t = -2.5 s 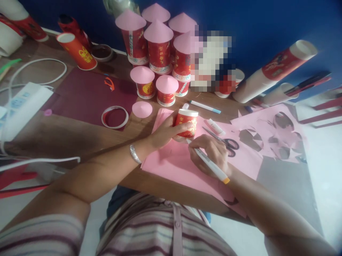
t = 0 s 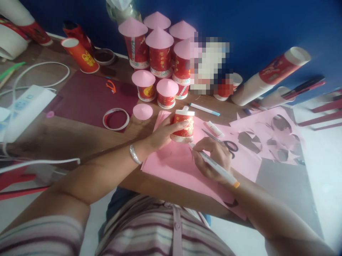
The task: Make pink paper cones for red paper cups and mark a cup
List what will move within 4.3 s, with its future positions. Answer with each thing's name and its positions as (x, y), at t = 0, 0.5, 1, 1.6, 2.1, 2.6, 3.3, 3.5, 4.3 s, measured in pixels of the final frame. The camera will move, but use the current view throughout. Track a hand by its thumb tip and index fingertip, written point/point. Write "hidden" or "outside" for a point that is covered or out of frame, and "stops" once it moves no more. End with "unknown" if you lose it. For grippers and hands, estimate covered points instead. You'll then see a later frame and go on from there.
red paper cup with gold print: (183, 126) (181, 124) (186, 121) (182, 120) (182, 121) (181, 120) (181, 119) (181, 119) (182, 122)
white marker with orange end: (215, 165) (208, 154) (202, 148) (205, 143) (209, 140) (206, 138) (215, 155) (212, 157) (210, 160)
left hand: (190, 122)/(189, 120) (183, 119)/(185, 116) (186, 117)/(188, 116) (184, 116)/(184, 118) (185, 116)/(189, 116) (182, 115)/(188, 113) (181, 114)/(183, 111) (182, 115)/(185, 111) (187, 119)/(189, 116)
right hand: (195, 149)/(195, 153) (196, 143)/(192, 142) (191, 140)/(189, 136) (195, 135)/(193, 132) (201, 133)/(196, 131) (197, 132)/(195, 131) (198, 141)/(196, 134) (195, 145)/(195, 141) (194, 147)/(194, 146)

